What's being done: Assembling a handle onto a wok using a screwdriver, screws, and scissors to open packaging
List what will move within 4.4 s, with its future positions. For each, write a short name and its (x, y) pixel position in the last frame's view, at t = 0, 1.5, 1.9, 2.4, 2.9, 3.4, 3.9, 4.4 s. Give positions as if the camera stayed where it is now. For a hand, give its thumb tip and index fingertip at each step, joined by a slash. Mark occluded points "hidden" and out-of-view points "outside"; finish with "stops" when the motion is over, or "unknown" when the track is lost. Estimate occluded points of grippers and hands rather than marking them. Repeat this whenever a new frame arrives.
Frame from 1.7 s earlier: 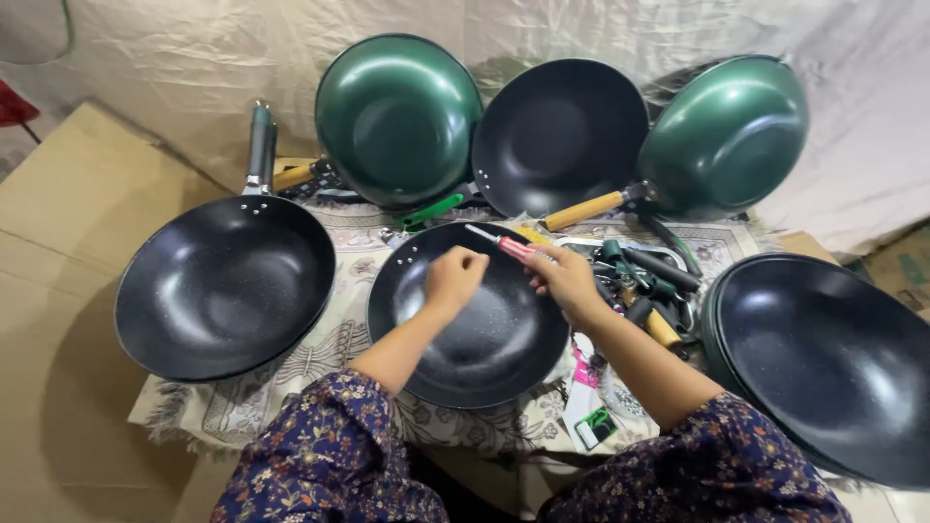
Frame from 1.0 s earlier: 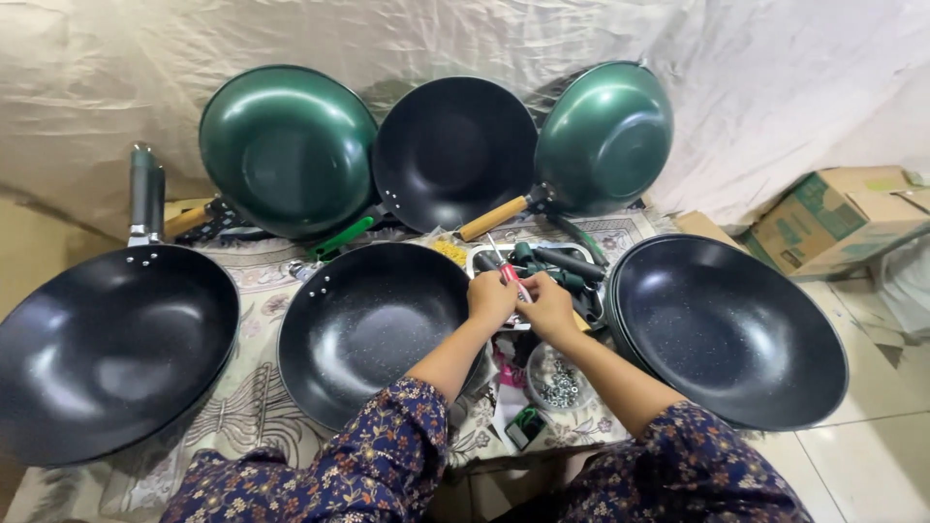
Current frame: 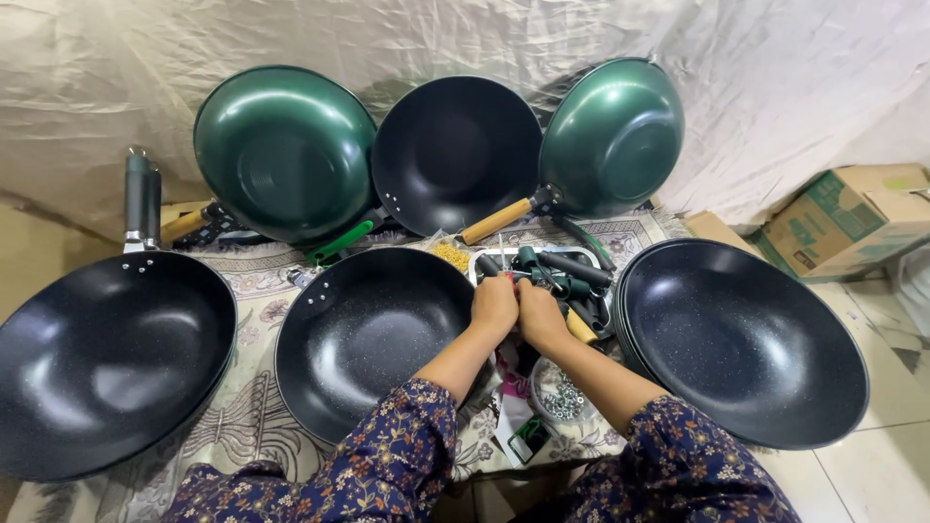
red-handled screwdriver: (506, 272) (504, 297) stops
black wok with metal bracket: (381, 346) (381, 361) (367, 374) (341, 381) (329, 371) (344, 372) (347, 372) (362, 374)
left hand: (506, 287)/(501, 284) (283, 328)/(286, 327) (296, 299)/(302, 306) (367, 265)/(363, 272) (416, 281)/(419, 279) (437, 292)/(441, 288) (452, 293)/(462, 297) (515, 286)/(522, 288)
right hand: (516, 308)/(518, 295) (448, 284)/(440, 267) (450, 294)/(459, 296) (449, 327)/(458, 331) (442, 370)/(459, 367) (456, 385)/(470, 386) (467, 364)/(479, 369) (556, 283)/(554, 283)

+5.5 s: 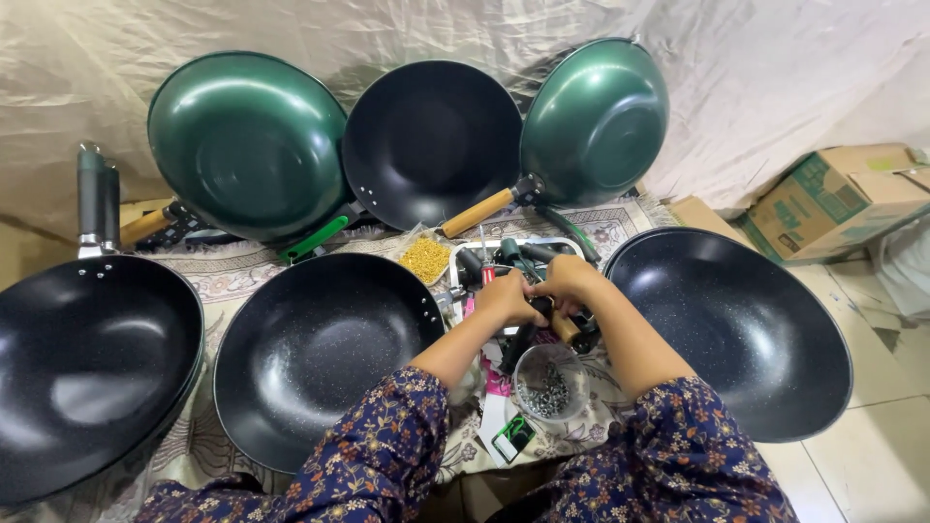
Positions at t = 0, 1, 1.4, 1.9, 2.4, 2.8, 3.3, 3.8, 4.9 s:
dark grey handle grip: (522, 338) (483, 288) (485, 286) (481, 276) (455, 273) (477, 275) (478, 281) (493, 282) (496, 289)
left hand: (542, 325)/(526, 297) (482, 300)/(472, 263) (488, 287)/(476, 266) (480, 299)/(470, 264) (457, 303)/(455, 268) (458, 300)/(456, 266) (473, 297)/(468, 268) (466, 307)/(464, 289) (463, 319)/(465, 300)
right hand: (535, 292)/(555, 301) (498, 239)/(506, 233) (492, 247)/(499, 255) (498, 237)/(509, 226) (468, 284)/(469, 240) (483, 288)/(487, 255) (494, 290)/(484, 267) (514, 289)/(503, 268) (513, 296)/(502, 275)

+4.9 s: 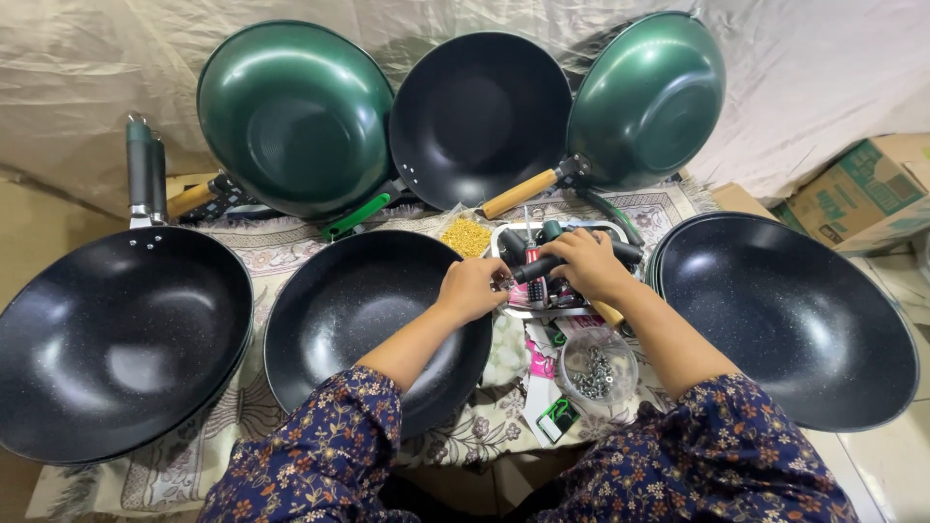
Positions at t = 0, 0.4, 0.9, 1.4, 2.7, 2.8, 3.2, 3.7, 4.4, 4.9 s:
dark grey handle grip: (539, 267) (538, 269) (533, 273) (537, 276) (557, 273) (563, 271) (586, 265) stops
green end cap with eye bolt: (551, 231) (551, 231) (551, 231) (551, 231) (551, 231) (551, 231) (559, 229) (566, 231) (573, 196) (552, 230)
left hand: (503, 296)/(504, 278) (503, 297)/(503, 277) (503, 299)/(504, 278) (503, 301)/(505, 272) (523, 288)/(513, 267) (532, 273)/(524, 256) (552, 236)/(551, 231) (559, 239)/(562, 232) (568, 238)/(566, 230) (561, 247)/(554, 240)
right hand: (553, 275)/(542, 254) (551, 274)/(540, 257) (544, 278)/(537, 262) (541, 292)/(534, 264) (592, 239)/(577, 229) (596, 236)/(585, 229) (583, 239)/(583, 242) (570, 246)/(571, 244) (583, 238)/(586, 233) (555, 252)/(555, 249)

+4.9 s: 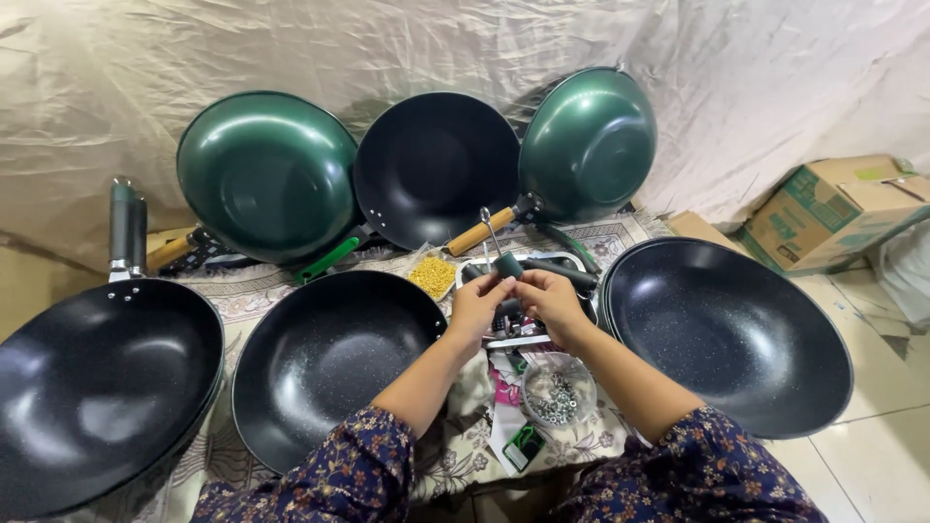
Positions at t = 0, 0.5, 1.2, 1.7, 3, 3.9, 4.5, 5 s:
green end cap with eye bolt: (506, 263) (492, 267) (481, 259) (503, 295) (574, 268) (585, 278) (554, 286) (546, 289)
left hand: (514, 278)/(509, 272) (503, 285)/(501, 282) (487, 280)/(485, 280) (486, 309)/(490, 304) (492, 300)/(491, 286) (496, 321)/(492, 302) stops
right hand: (509, 283)/(510, 280) (497, 286)/(496, 284) (509, 285)/(506, 277) (536, 264)/(536, 257) (594, 262)/(593, 262) (618, 265)/(616, 268) (586, 270)/(588, 273) (560, 281)/(559, 279)

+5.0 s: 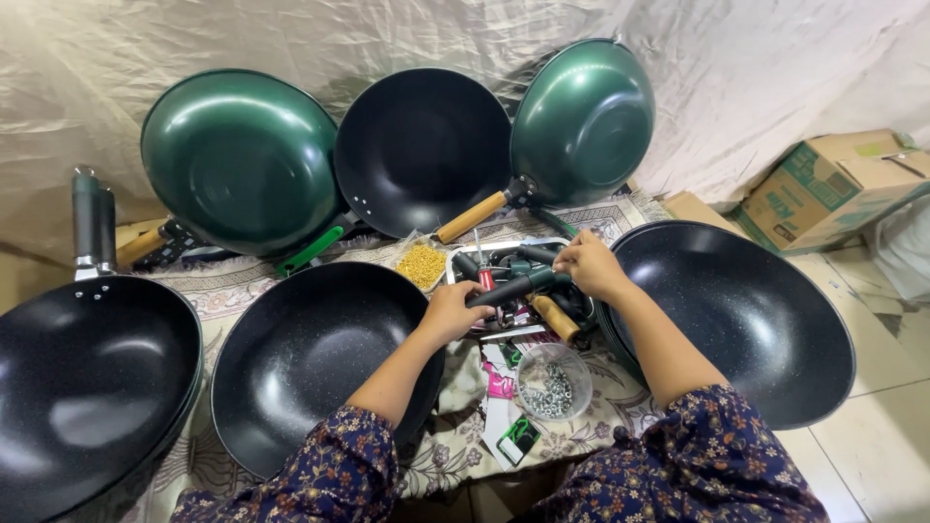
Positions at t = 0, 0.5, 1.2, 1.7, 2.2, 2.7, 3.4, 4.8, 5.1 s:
left hand: (492, 315)/(487, 295) (502, 311)/(493, 292) (542, 298)/(530, 278) (539, 300)/(523, 283) stops
right hand: (557, 269)/(556, 267) (555, 274)/(554, 274) (562, 294)/(557, 278) (567, 275)/(558, 259) (566, 276)/(557, 264) (561, 289)/(557, 274) (565, 297)/(556, 283) stops

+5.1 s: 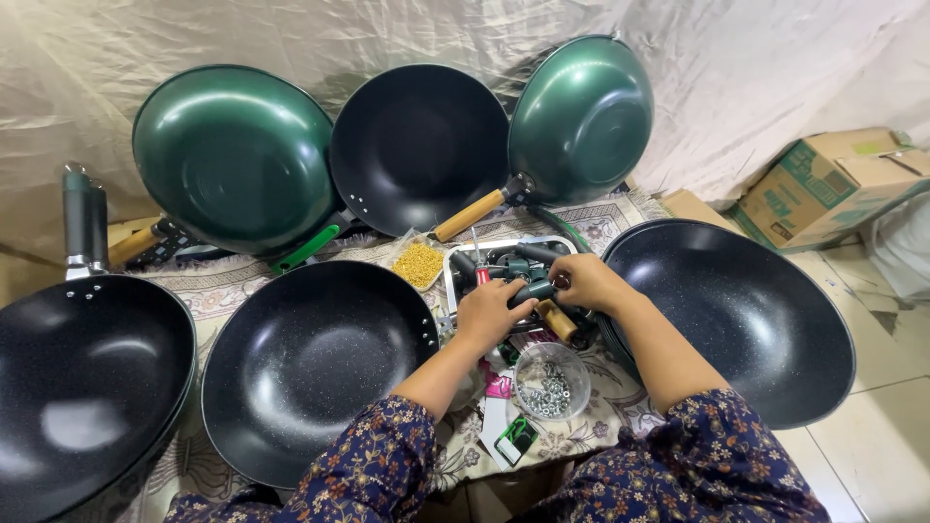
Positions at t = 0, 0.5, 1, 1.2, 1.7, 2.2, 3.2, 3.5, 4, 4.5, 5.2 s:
right hand: (561, 297)/(553, 282) (562, 279)/(550, 269) (559, 303)/(556, 276) (558, 304)/(555, 278) (561, 272)/(551, 266) (563, 295)/(552, 276) (559, 279)/(550, 275) (557, 285)/(554, 274) (563, 294)/(551, 271) (555, 272)/(550, 268) (555, 278)/(550, 279)

